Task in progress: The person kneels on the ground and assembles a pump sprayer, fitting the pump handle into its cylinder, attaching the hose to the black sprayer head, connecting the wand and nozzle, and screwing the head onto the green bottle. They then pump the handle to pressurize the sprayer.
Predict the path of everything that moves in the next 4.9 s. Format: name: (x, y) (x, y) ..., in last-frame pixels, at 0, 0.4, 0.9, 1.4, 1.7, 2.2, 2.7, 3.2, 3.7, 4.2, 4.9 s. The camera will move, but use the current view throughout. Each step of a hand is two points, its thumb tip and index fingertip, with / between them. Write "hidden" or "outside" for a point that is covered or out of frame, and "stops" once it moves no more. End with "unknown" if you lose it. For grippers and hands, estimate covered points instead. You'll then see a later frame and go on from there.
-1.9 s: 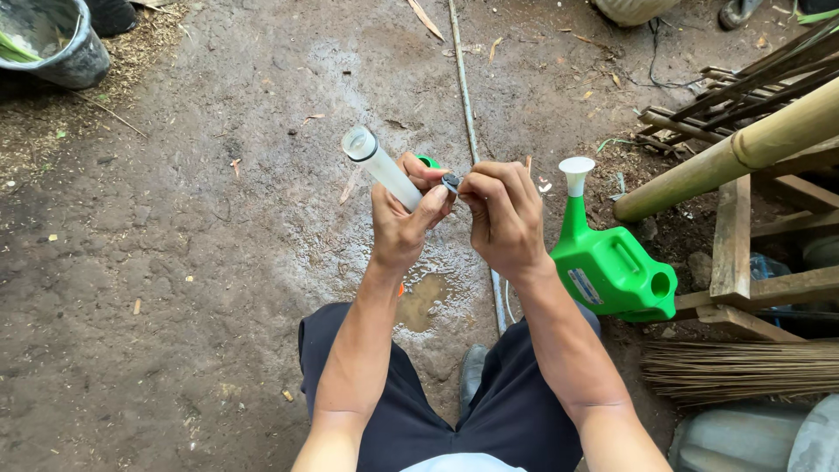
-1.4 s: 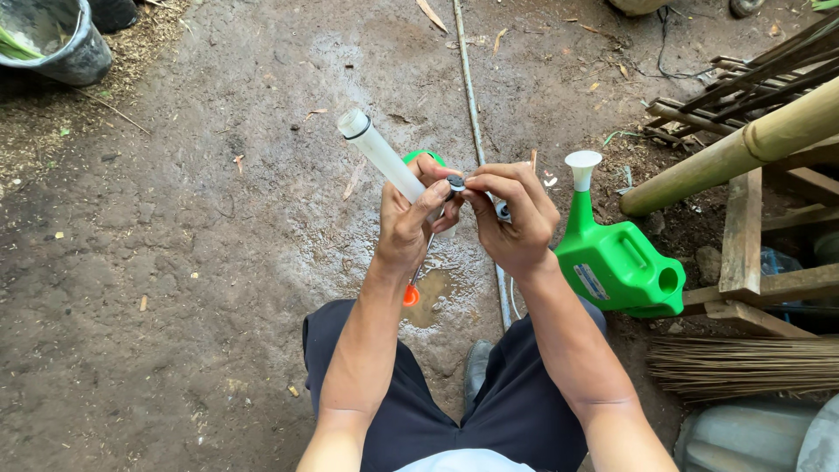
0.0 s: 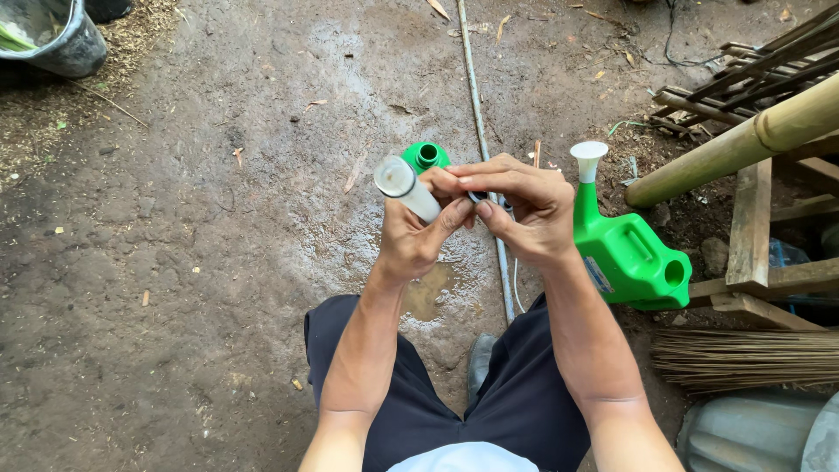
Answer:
translucent white pump cylinder: (413, 194) (414, 196) (413, 209) (409, 196) (411, 188) (413, 191) (385, 161) (315, 163) (341, 131) (342, 141) (298, 176)
metal plunger rod with orange handle: (469, 206) (472, 203) (475, 207) (466, 201) (460, 201) (469, 204) (430, 223) (399, 209) (458, 122) (509, 80) (419, 197)
left hand: (466, 205)/(464, 192) (466, 205)/(466, 190) (468, 210)/(463, 199) (462, 203)/(450, 194) (453, 198)/(445, 195) (462, 197)/(454, 192) (429, 172)/(440, 166) (345, 146)/(347, 137) (347, 149)/(353, 130) (337, 171)/(356, 131) (270, 166)/(295, 167)
right hand: (473, 206)/(465, 182) (475, 198)/(467, 182) (473, 210)/(468, 190) (474, 203)/(462, 182) (463, 203)/(455, 184) (467, 199)/(461, 183) (466, 184)/(464, 142) (414, 250)/(421, 246) (493, 153)/(490, 145) (540, 137)/(536, 131) (463, 209)/(454, 195)

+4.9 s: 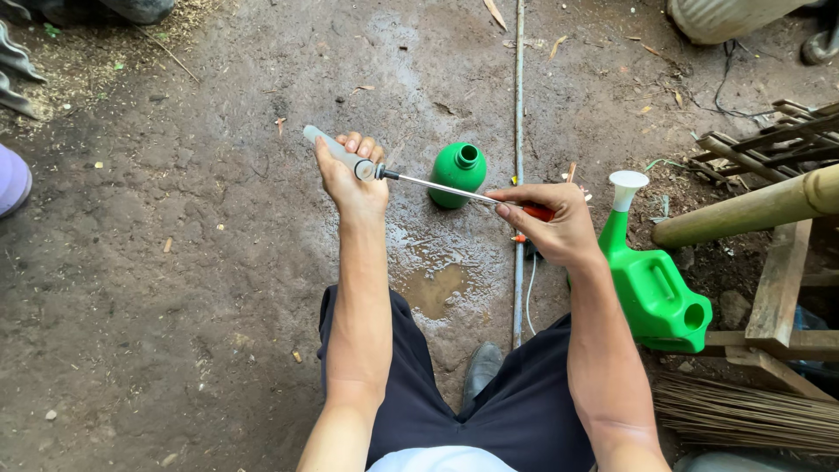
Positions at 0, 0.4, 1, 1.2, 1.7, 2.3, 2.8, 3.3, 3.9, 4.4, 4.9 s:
translucent white pump cylinder: (341, 152) (336, 153) (330, 145) (352, 143) (393, 146) (401, 140) (403, 140) (399, 144) (393, 148) stops
metal plunger rod with orange handle: (459, 191) (453, 197) (449, 210) (455, 215) (505, 231) (516, 232) (514, 237) (516, 235) (513, 242) (506, 242) (506, 241)
left hand: (316, 137)/(340, 143) (312, 132)/(335, 142) (316, 133)/(337, 133) (344, 130)/(361, 134) (386, 134)/(406, 144) (408, 134)/(421, 147) (411, 132)/(423, 145) (404, 132)/(415, 143) stops
right hand: (500, 211)/(494, 196) (494, 212)/(487, 198) (474, 223)/(468, 196) (457, 221)/(445, 192) (446, 219)/(454, 213) (444, 225)/(448, 218) (453, 214)/(451, 221) (449, 218)/(454, 209) (449, 216)/(452, 211) (449, 215)/(445, 217) (446, 215)/(444, 214)

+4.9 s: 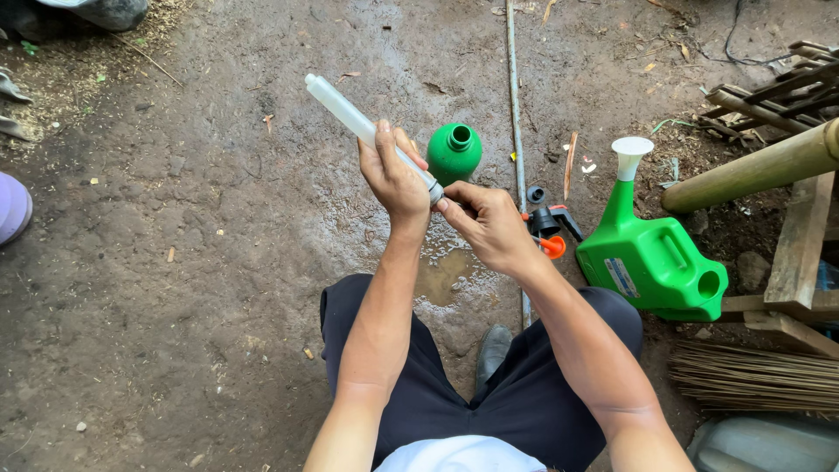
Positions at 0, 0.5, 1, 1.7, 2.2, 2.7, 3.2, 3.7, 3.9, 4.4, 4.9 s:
translucent white pump cylinder: (375, 139) (374, 139) (372, 142) (375, 138) (375, 137) (386, 131) (322, 137) (304, 148) (337, 137) (410, 133) (396, 150)
metal plunger rod with orange handle: (503, 226) (499, 231) (499, 227) (503, 226) (503, 227) (499, 231) (465, 204) (425, 201) (422, 206) (450, 199) (449, 242)
left hand: (381, 123)/(397, 137) (381, 128)/(397, 139) (379, 124)/(387, 126) (378, 128)/(398, 135) (382, 129)/(403, 139) (398, 127)/(414, 132) (309, 127)/(334, 135) (283, 135)/(313, 138) (328, 130)/(354, 133) (401, 120)/(422, 134) (359, 114)/(396, 136)
right hand: (438, 204)/(437, 203) (439, 198)/(434, 206) (435, 204)/(437, 191) (444, 195)/(443, 193) (444, 198)/(442, 196) (450, 200)/(447, 200) (494, 243)/(475, 201) (465, 218)/(466, 207) (444, 225)/(444, 210) (446, 204)/(463, 175) (461, 279)/(455, 260)

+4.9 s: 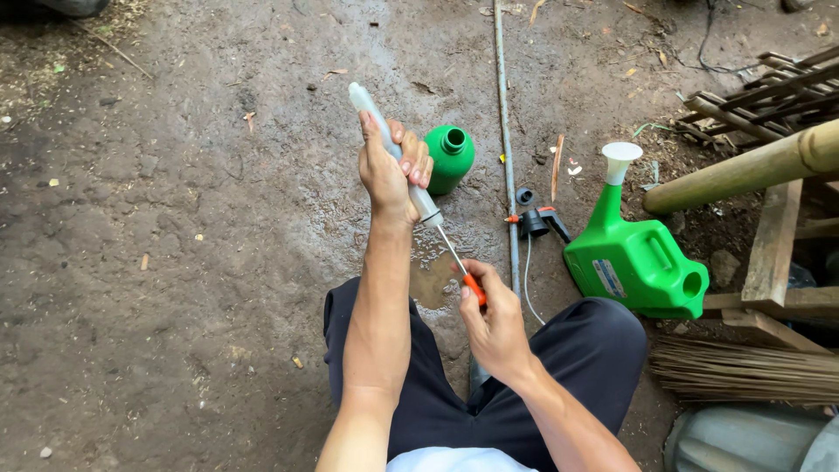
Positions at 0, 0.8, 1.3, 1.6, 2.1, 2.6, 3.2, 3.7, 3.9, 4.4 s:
translucent white pump cylinder: (396, 155) (387, 159) (393, 165) (387, 171) (415, 177) (421, 175) (443, 185) (448, 186) (434, 186) (383, 173)
metal plunger rod with orange handle: (451, 249) (459, 280) (468, 293) (467, 292) (470, 272) (467, 263) (477, 279) (484, 268) (467, 271) (442, 280)
left hand: (358, 118)/(396, 140) (347, 120)/(384, 141) (351, 116)/(345, 85) (337, 121)/(334, 96) (375, 123)/(374, 93) (384, 124)/(383, 93) (413, 135)/(407, 95) (418, 139)/(404, 104) (401, 127)/(407, 104) (341, 118)/(345, 99)
right hand: (464, 287)/(457, 268) (486, 345)/(479, 323) (489, 349)/(488, 335) (489, 342)/(491, 334) (477, 296)/(483, 293) (469, 275)/(475, 273) (464, 268)/(477, 271) (470, 254)/(493, 236) (460, 272)/(477, 242) (459, 327)/(456, 300)

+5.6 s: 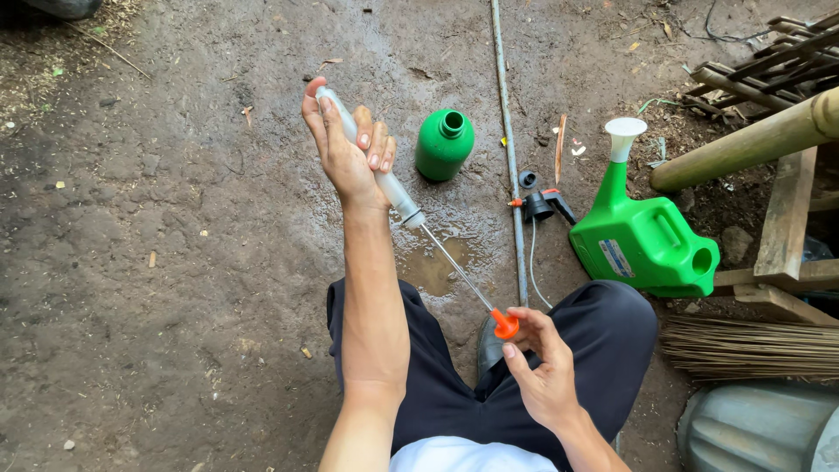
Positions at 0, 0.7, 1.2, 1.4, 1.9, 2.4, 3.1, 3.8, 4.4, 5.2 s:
translucent white pump cylinder: (370, 157) (376, 157) (409, 194) (453, 202) (494, 189) (500, 98) (485, 120) (562, 321) (684, 208) (606, 164)
metal plunger rod with orange handle: (459, 269) (469, 279) (503, 314) (506, 322) (538, 278) (542, 87) (520, 117) (592, 371) (722, 291) (687, 229)
black sprayer head with orange trigger and hose: (537, 206) (537, 206) (537, 206) (537, 206) (537, 206) (537, 206) (537, 206) (532, 211) (561, 123) (538, 92)
left hand: (319, 103)/(323, 81) (328, 98)/(323, 64) (350, 138)/(340, 83) (407, 144)/(394, 83) (460, 135)/(464, 100) (416, 108)/(416, 103) (461, 167)/(442, 167) (521, 230)/(523, 198) (532, 131)/(552, 96) (520, 96)/(555, 99)
right hand: (504, 345)/(511, 312) (503, 350)/(506, 319) (549, 340)/(552, 304) (530, 344)/(543, 293) (509, 260)/(521, 232) (516, 97)/(528, 81) (503, 125)/(511, 109) (575, 349)/(584, 347) (705, 264)/(714, 260) (654, 207)/(664, 196)

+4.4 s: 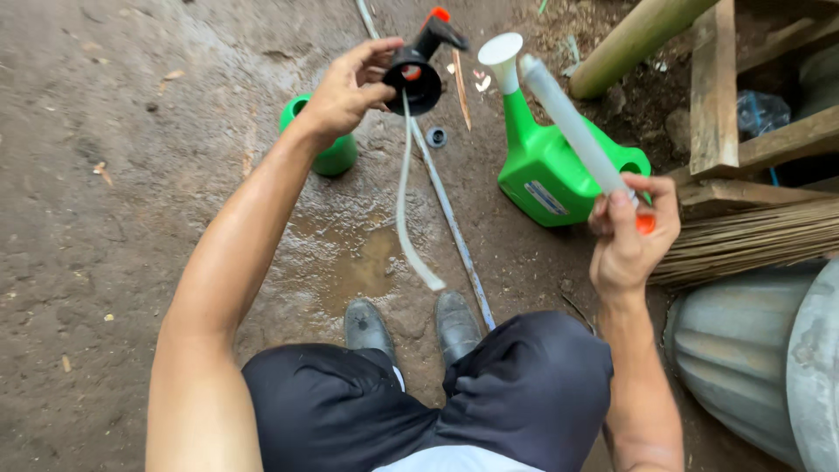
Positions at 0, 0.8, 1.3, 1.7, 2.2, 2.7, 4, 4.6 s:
translucent white pump cylinder: (579, 134) (451, 125) (395, 127) (458, 132) (456, 173) (424, 124) (566, 8) (503, 57)
metal plunger rod with orange handle: (644, 220) (564, 178) (514, 192) (539, 181) hidden hidden (438, 181) (440, 205)
black sprayer head with orange trigger and hose: (414, 76) (300, 76) (357, 112) (319, 78) (232, 160) (175, 260) (286, 139) (312, 171)
small black screw cap: (437, 136) (437, 136) (437, 136) (437, 136) (437, 136) (436, 141) (418, 124) (407, 193)
left hand: (394, 93)/(402, 42) (307, 79)/(354, 66) (343, 97)/(394, 110) (283, 55)/(344, 63) (228, 164)/(242, 152) (171, 270)/(178, 260) (304, 148)/(361, 84) (329, 175)/(372, 132)
right hand: (618, 194)/(628, 185) (519, 162)/(528, 144) (462, 187)/(487, 143) (499, 177)/(520, 158) (475, 201)/(471, 196) (441, 148)/(443, 131) (465, 121)/(434, 97) (416, 168)/(413, 153)

